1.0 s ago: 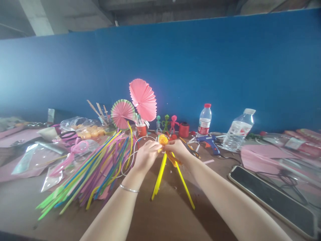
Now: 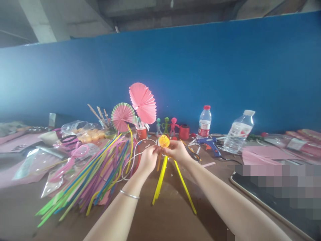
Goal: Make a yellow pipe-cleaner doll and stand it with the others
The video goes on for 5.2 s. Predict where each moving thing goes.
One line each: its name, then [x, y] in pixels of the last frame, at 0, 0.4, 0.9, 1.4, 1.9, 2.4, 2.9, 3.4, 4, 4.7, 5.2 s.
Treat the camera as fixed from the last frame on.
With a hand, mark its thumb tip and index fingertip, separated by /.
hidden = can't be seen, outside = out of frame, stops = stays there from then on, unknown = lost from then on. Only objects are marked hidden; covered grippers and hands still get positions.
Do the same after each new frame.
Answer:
yellow-orange pipe-cleaner doll: [164, 145] [165, 143] [162, 147] [164, 146] [162, 146] [161, 153] [164, 146] [162, 145] [166, 147] [163, 146] [164, 145]
left hand: [161, 149]/[163, 150] [158, 149]/[164, 147] [158, 148]/[157, 149] [160, 151]/[161, 149] [158, 148]/[158, 145] [158, 150]/[158, 152] [158, 149]/[159, 148] [157, 149]/[155, 146] [159, 152]/[160, 151] [159, 151]/[159, 153] [158, 147]/[158, 149]
right hand: [163, 148]/[161, 147] [164, 146]/[163, 148] [163, 152]/[162, 150] [163, 148]/[162, 151] [164, 149]/[162, 148] [164, 152]/[162, 151] [164, 147]/[163, 150] [165, 149]/[165, 149] [168, 150]/[173, 153] [165, 151]/[161, 150] [162, 148]/[162, 149]

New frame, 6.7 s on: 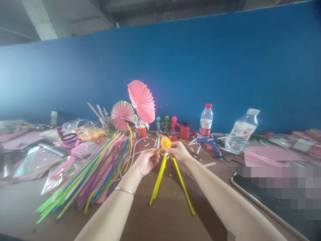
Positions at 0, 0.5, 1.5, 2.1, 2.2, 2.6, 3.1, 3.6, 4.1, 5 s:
left hand: [158, 151]/[159, 151] [161, 150]/[163, 153] [158, 149]/[161, 155] [162, 156]/[164, 160] [160, 154]/[161, 158] [159, 149]/[162, 156] [160, 152]/[160, 158] [161, 152]/[164, 159] [156, 147]/[155, 154] [156, 151]/[156, 158]

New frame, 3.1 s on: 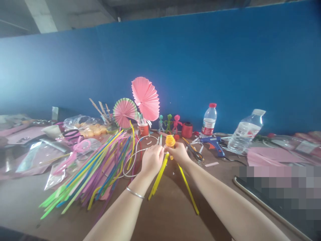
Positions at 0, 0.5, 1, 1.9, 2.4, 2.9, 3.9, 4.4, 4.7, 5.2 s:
left hand: [163, 150]/[164, 156] [165, 150]/[168, 157] [160, 146]/[159, 152] [160, 149]/[160, 156] [165, 151]/[165, 158] [164, 152]/[164, 159] [160, 149]/[157, 155] [161, 149]/[161, 150] [160, 146]/[160, 148] [163, 148]/[165, 147]

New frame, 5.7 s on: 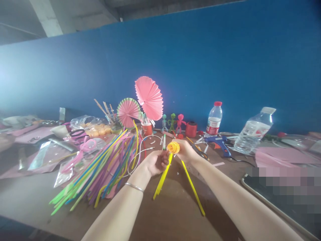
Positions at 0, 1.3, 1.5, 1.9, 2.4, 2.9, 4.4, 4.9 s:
yellow-orange pipe-cleaner doll: [173, 148] [175, 142] [170, 143] [165, 145] [166, 143] [164, 142] [169, 146] [169, 147]
left hand: [168, 153]/[167, 155] [165, 147]/[165, 148] [166, 145]/[164, 143] [160, 143]/[158, 143] [167, 147]/[162, 141] [165, 145]/[162, 145] [164, 145]/[166, 148] [161, 143]/[164, 149]
right hand: [173, 149]/[171, 152] [167, 146]/[168, 146] [168, 147]/[167, 146] [167, 146]/[166, 146] [168, 147]/[167, 145] [173, 140]/[172, 137] [175, 139]/[175, 146] [174, 140]/[174, 145]

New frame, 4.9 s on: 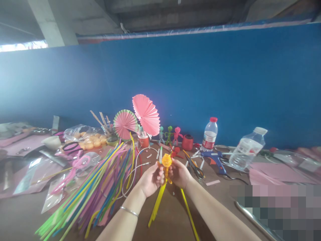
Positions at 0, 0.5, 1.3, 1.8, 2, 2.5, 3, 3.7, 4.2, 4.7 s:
yellow-orange pipe-cleaner doll: [167, 166] [167, 164] [165, 164] [164, 159] [163, 159] [163, 155] [178, 142] [172, 138] stops
bunch of yellow pipe cleaners: [158, 201] [158, 201] [158, 201] [158, 201] [158, 201] [158, 201] [158, 201] [158, 201] [158, 192] [167, 183]
left hand: [159, 163]/[162, 169] [157, 162]/[161, 167] [159, 161]/[160, 165] [166, 168]/[164, 160] [165, 168]/[163, 158] [162, 167]/[163, 161] [160, 169]/[164, 166] [161, 170]/[165, 170] [161, 173]/[164, 173] [164, 191]/[164, 187]
right hand: [171, 159]/[171, 164] [170, 160]/[170, 164] [170, 159]/[170, 164] [173, 156]/[171, 155] [174, 155]/[171, 156] [163, 166]/[162, 164] [176, 145]/[176, 143] [178, 148]/[179, 144] [181, 207]/[176, 200] [186, 207]/[182, 208]

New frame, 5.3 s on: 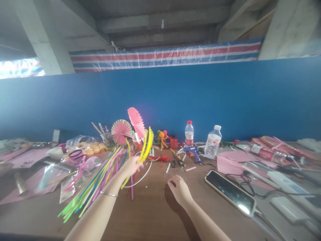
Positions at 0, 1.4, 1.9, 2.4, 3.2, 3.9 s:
bunch of yellow pipe cleaners: [145, 150] [176, 175] [173, 178] [157, 184] [157, 198] [156, 190]
left hand: [141, 164]/[142, 166] [168, 181]/[167, 185] [156, 185]/[154, 192] [139, 190]/[139, 181] [130, 187]/[131, 181] [141, 192]/[147, 193]
right hand: [172, 182]/[169, 186] [169, 182]/[167, 178] [181, 169]/[177, 175] [190, 167]/[185, 165] [183, 168]/[178, 169] [166, 199]/[162, 184]

